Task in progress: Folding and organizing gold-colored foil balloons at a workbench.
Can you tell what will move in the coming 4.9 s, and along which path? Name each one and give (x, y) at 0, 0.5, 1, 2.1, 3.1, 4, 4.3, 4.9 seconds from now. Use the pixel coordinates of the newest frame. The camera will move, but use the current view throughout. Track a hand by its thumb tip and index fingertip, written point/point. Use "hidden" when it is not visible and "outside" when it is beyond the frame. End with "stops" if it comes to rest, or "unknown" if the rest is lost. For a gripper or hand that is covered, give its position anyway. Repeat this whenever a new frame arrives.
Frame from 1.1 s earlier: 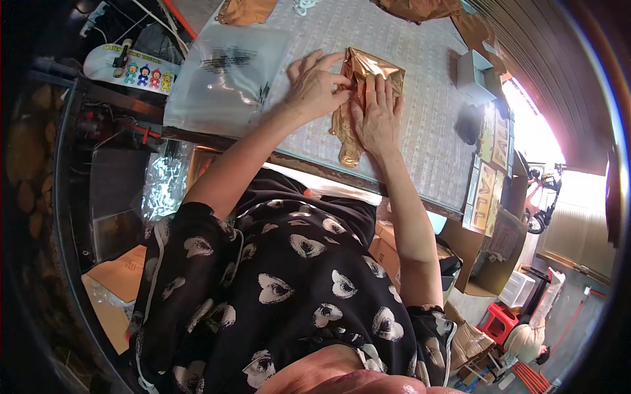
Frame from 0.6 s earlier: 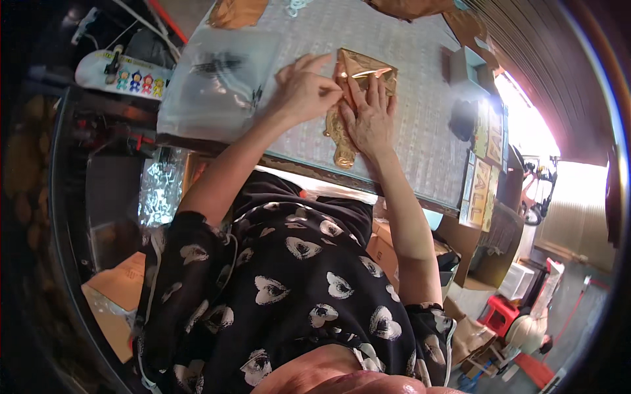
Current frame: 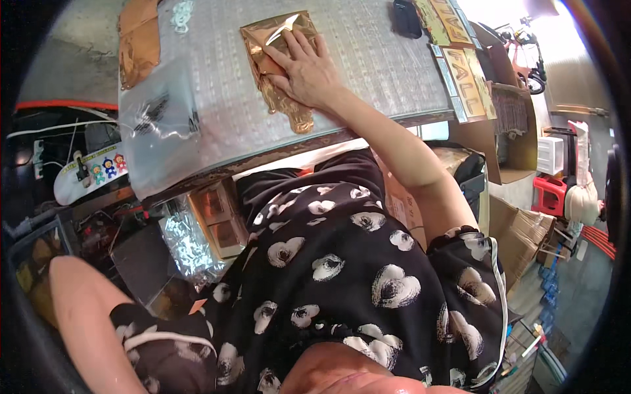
gold foil balloon: (283, 67) (282, 69) (290, 69) (291, 66) (295, 66) (288, 66) (290, 65) (285, 51)
left hand: (174, 130)/(174, 123) (117, 134)/(115, 127) (119, 77)/(122, 68) (272, 47)/(273, 27) (282, 70)/(272, 32) (245, 57)/(251, 42) (254, 80)/(262, 68) (260, 78)/(263, 70)
right hand: (271, 77)/(266, 44) (271, 77)/(265, 45) (273, 80)/(265, 48) (279, 81)/(273, 49) (330, 24)/(319, 12) (332, 50)/(316, 47) (334, 49)/(317, 47) (338, 56)/(323, 48)

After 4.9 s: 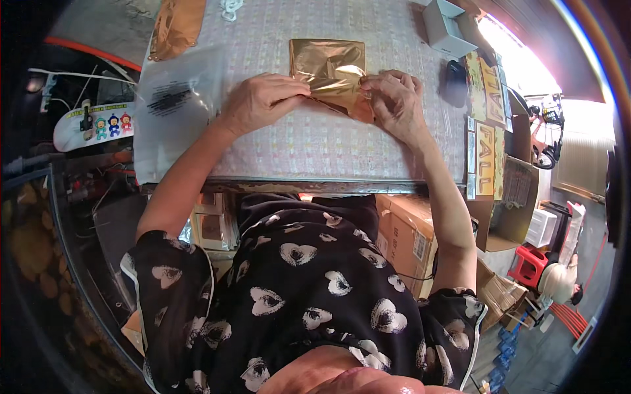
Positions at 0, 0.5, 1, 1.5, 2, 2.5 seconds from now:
gold foil balloon: (330, 79) (329, 77) (336, 96) (331, 74) (334, 97) (334, 95)
left hand: (297, 99)/(302, 91) (297, 102)/(303, 94) (297, 101)/(300, 90) (297, 99)/(297, 93) (292, 100)/(285, 83) (289, 104)/(290, 102)

